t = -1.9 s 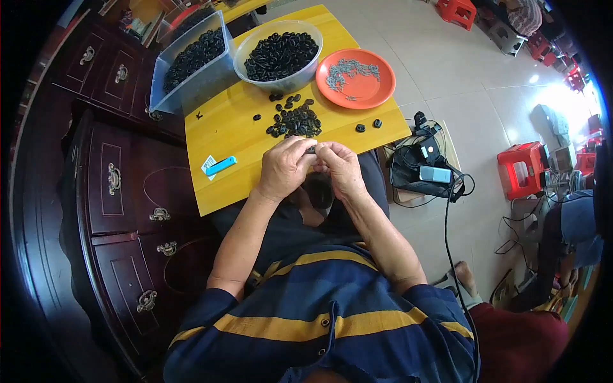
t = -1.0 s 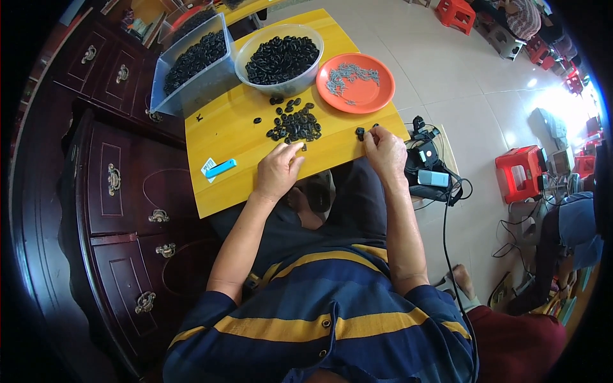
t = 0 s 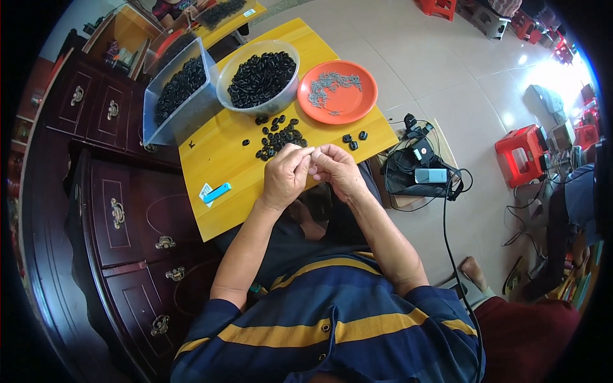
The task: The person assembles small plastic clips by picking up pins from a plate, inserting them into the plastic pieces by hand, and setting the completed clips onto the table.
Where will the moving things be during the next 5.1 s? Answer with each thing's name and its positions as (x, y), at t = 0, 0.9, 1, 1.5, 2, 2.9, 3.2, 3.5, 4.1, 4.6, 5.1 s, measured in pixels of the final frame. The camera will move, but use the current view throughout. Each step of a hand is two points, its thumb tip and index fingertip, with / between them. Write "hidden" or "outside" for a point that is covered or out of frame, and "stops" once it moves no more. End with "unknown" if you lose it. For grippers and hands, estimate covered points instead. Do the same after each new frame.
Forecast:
black plastic clip: hidden hidden hidden hidden hidden (301, 179) (293, 191) (289, 195) (307, 183) (306, 164) (305, 165)
left hand: (308, 154)/(311, 150) (332, 110)/(330, 109) (332, 110)/(329, 109) (333, 107)/(330, 105) (326, 110)/(328, 108) (292, 180)/(294, 174) (280, 179)/(281, 174) (281, 178)/(281, 173) (283, 179)/(282, 172) (291, 167)/(287, 159) (298, 165)/(294, 156)
right hand: (316, 150)/(312, 155) (308, 165)/(308, 161) (307, 168)/(306, 164) (310, 162)/(310, 162) (316, 160)/(316, 156) (304, 181)/(303, 175) (296, 193)/(295, 187) (293, 197)/(293, 191) (308, 185)/(308, 178) (308, 165)/(308, 160) (308, 167)/(308, 162)

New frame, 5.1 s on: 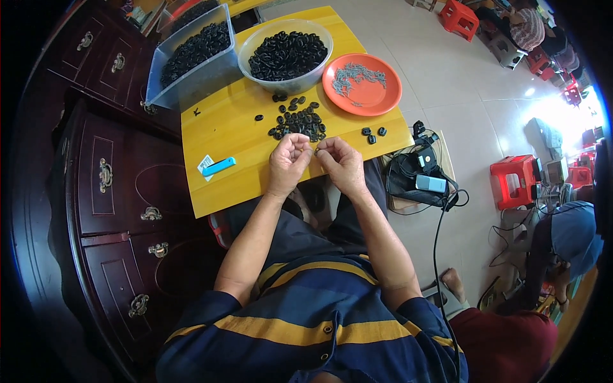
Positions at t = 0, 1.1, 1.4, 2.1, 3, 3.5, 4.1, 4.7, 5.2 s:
black plastic clip: (317, 151) (315, 154) (314, 154) (315, 150) (340, 142) (340, 144) (336, 162) stops
black plastic clip half: hidden hidden hidden (289, 142) (340, 186) (341, 189) (322, 161) (320, 159) (326, 162)
left hand: (311, 150)/(307, 140) (311, 153)/(309, 142) (307, 155)/(305, 140) (291, 147)/(291, 137) (337, 190)/(344, 178) (339, 194)/(345, 183) (318, 163)/(320, 154) (317, 162)/(320, 148) (324, 168)/(327, 153)
right hand: (321, 154)/(321, 149) (319, 155)/(320, 151) (318, 155)/(318, 151) (318, 153)/(319, 148) (343, 143)/(341, 140) (344, 145)/(340, 142) (341, 158)/(342, 153) (333, 165)/(332, 160) (335, 165)/(334, 160)

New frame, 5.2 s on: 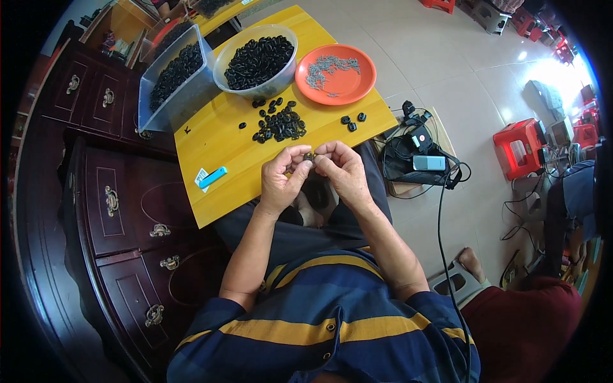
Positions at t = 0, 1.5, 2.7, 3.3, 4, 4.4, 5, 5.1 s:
black plastic clip: (314, 158) (319, 157) (350, 129) stops
left hand: (307, 163)/(307, 148) (320, 162)/(322, 148) (297, 147)/(295, 135) (303, 143)/(303, 145) (325, 94)/(324, 90) (335, 94)/(332, 94) stops
right hand: (317, 158)/(316, 154) (328, 152)/(324, 157) (354, 126)/(359, 128) (309, 145)/(309, 149) (316, 140)/(320, 140) stops

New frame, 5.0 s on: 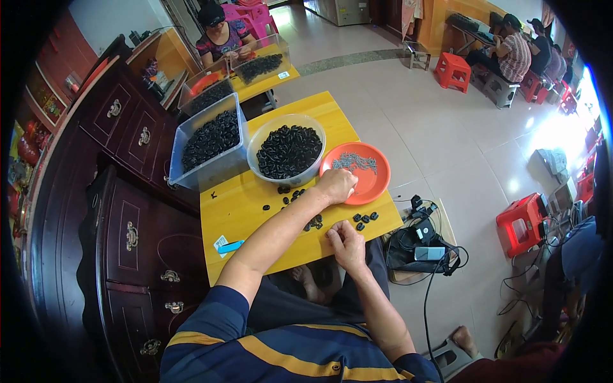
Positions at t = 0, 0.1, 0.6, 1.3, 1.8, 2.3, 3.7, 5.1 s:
black plastic clip: hidden hidden hidden hidden (315, 238) (313, 238) (323, 235) (330, 239)
left hand: (351, 187)/(349, 187) (352, 188)/(350, 187) (350, 187)/(350, 184) (305, 235)/(308, 233) (305, 236)/(306, 227) (305, 237)/(305, 227) (306, 232)/(308, 216) (320, 235)/(322, 227)
right hand: (331, 231)/(334, 232) (331, 231)/(334, 232) (330, 231)/(334, 231) (320, 236)/(320, 236) (317, 239)/(316, 236) (315, 239)/(315, 236) (325, 236)/(325, 232) (332, 238)/(333, 235)

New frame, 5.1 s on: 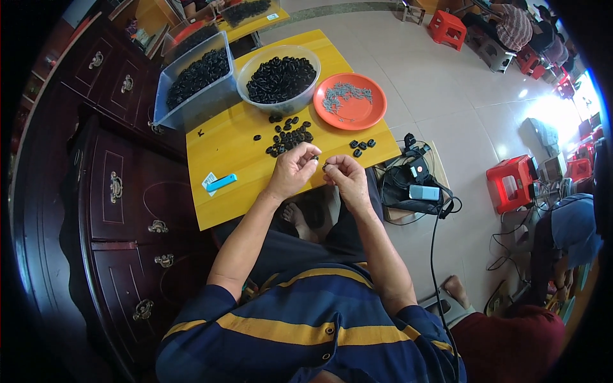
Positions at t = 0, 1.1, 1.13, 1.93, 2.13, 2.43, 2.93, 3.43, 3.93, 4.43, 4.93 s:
black plastic clip: (326, 168) (322, 174) (322, 174) (320, 174) (320, 174) (322, 175) (323, 174) (323, 174) (350, 163) (357, 157) (357, 157)
black plastic clip half: (315, 157) (315, 168) (316, 168) (317, 172) (317, 172) hidden hidden hidden hidden hidden hidden
left hand: (315, 162)/(317, 154) (316, 175)/(317, 162) (316, 175)/(318, 163) (317, 178)/(320, 166) (318, 178)/(321, 166) (323, 184)/(326, 166) (324, 180)/(324, 166) (323, 179)/(324, 167) (320, 173)/(314, 150) (320, 180)/(317, 165) (318, 186)/(315, 183)
right hand: (327, 166)/(328, 163) (324, 173)/(323, 169) (324, 173)/(323, 170) (323, 173)/(322, 172) (323, 173)/(321, 174) (328, 170)/(323, 173) (331, 171)/(326, 171) (330, 171)/(326, 174) (355, 159)/(354, 162) (364, 151)/(367, 151) (338, 169)/(339, 172)

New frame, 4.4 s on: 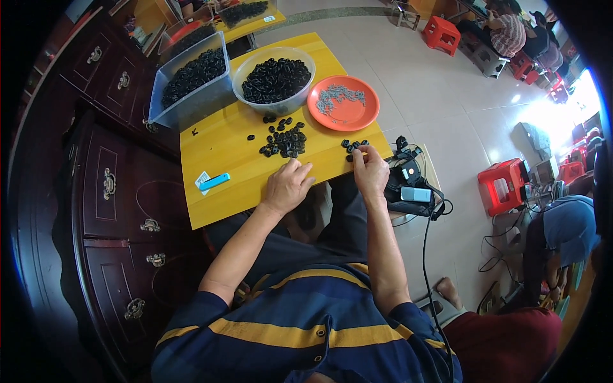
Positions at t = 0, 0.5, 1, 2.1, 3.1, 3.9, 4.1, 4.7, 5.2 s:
left hand: (312, 180)/(310, 165) (310, 186)/(308, 183) (318, 169)/(319, 166) (339, 120)/(337, 118) (298, 147)/(299, 145) (287, 164)/(288, 159) stops
right hand: (356, 151)/(360, 152) (331, 169)/(332, 172) (327, 164)/(319, 166) (303, 168)/(302, 166) (305, 161)/(304, 166) (300, 167)/(297, 162) (300, 168)/(297, 163) stops

